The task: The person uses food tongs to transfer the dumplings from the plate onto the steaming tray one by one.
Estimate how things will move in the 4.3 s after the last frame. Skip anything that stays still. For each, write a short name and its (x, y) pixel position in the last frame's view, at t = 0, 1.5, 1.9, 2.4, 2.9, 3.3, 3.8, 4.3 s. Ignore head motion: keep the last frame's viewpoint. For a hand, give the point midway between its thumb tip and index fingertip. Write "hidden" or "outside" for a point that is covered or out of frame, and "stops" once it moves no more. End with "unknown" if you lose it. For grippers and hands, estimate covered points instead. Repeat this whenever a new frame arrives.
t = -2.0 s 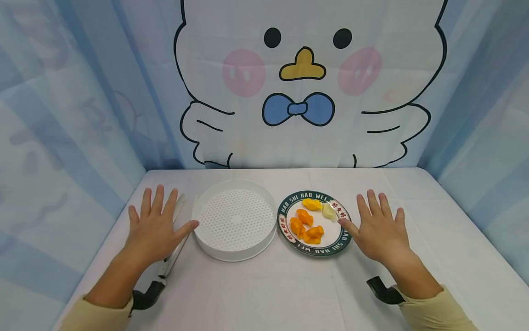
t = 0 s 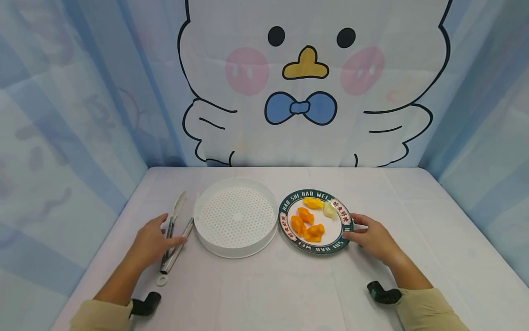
metal tongs with white tips: (174, 234) (157, 215) (157, 209) (172, 201) (192, 202) (206, 199) (219, 200) (236, 215)
left hand: (178, 227) (157, 218) (159, 212) (174, 206) (190, 203) (205, 204) (217, 203) (234, 216)

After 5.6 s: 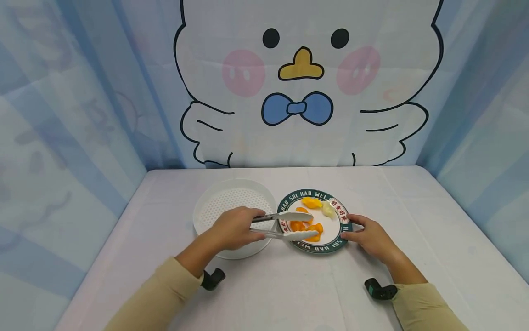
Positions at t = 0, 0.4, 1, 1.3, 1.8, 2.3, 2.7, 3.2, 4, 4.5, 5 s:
metal tongs with white tips: (267, 225) (271, 227) (272, 226) (273, 227) (273, 226) (274, 225) (274, 225) (273, 225) (242, 203) (221, 201) (219, 209)
orange dumpling: (315, 232) (315, 232) (315, 232) (315, 231) (316, 231) (315, 230) (315, 230) (317, 233) (287, 200) (264, 196) (261, 205)
left hand: (268, 225) (273, 227) (274, 227) (275, 227) (275, 227) (275, 225) (276, 227) (274, 226) (240, 205) (221, 203) (219, 209)

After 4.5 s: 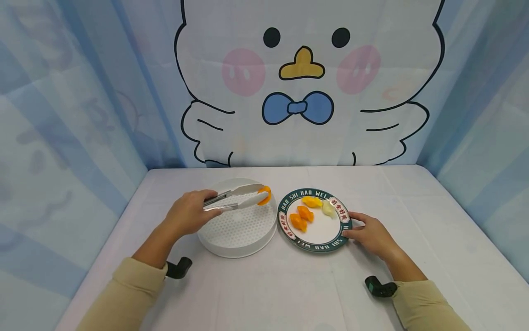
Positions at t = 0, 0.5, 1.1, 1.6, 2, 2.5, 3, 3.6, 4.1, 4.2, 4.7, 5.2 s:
metal tongs with white tips: (222, 200) (219, 208) (220, 209) (224, 205) (238, 211) (252, 218) (260, 219) (262, 218) (261, 217) (261, 217) (265, 216) (265, 218)
orange dumpling: (264, 196) (261, 205) (264, 209) stops
left hand: (221, 203) (220, 208) (220, 210) (223, 206) (237, 212) (252, 218) (260, 220) (263, 221) (261, 219) (262, 219) (265, 219) (265, 221)

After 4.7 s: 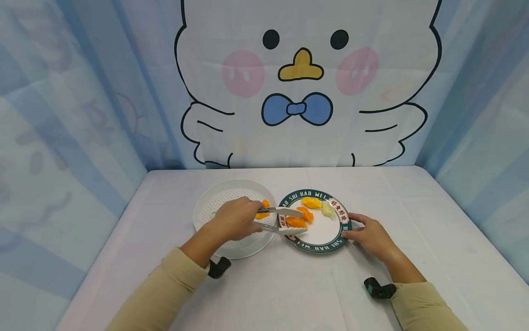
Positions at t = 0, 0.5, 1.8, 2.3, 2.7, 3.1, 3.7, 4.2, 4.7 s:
metal tongs with white tips: (264, 217) (265, 219) (267, 222) (268, 224) (263, 219) (254, 211) (230, 200) (219, 199) (220, 201)
orange dumpling: (296, 222) (297, 223) (302, 226) (303, 227) (301, 222) (294, 208) (269, 194) (256, 191) (255, 193)
left hand: (265, 220) (265, 221) (267, 224) (268, 225) (264, 221) (253, 212) (229, 202) (218, 201) (219, 203)

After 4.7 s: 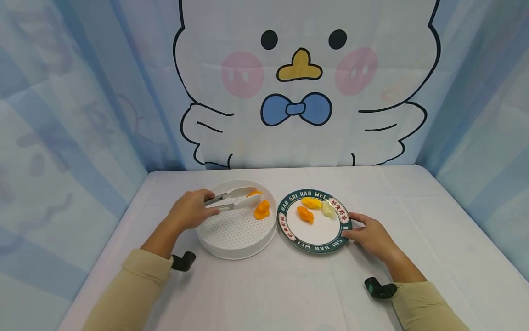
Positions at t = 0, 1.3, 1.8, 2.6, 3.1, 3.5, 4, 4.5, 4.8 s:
metal tongs with white tips: (220, 201) (227, 198) (242, 202) (262, 210) (268, 211) (271, 213) (271, 215) (270, 215) (267, 212)
left hand: (219, 203) (227, 199) (242, 205) (263, 212) (268, 213) (271, 216) (271, 219) (271, 218) (267, 215)

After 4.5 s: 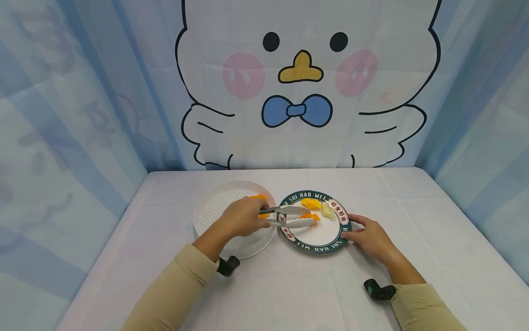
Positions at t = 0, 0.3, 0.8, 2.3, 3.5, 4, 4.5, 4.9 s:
metal tongs with white tips: (270, 216) (267, 213) (255, 204) (212, 198) (213, 199) (221, 199) (233, 200) (245, 201)
orange dumpling: (311, 217) (309, 211) (299, 199) (253, 187) (241, 217) stops
left hand: (271, 219) (268, 215) (256, 205) (212, 200) (213, 201) (221, 202) (235, 203) (245, 203)

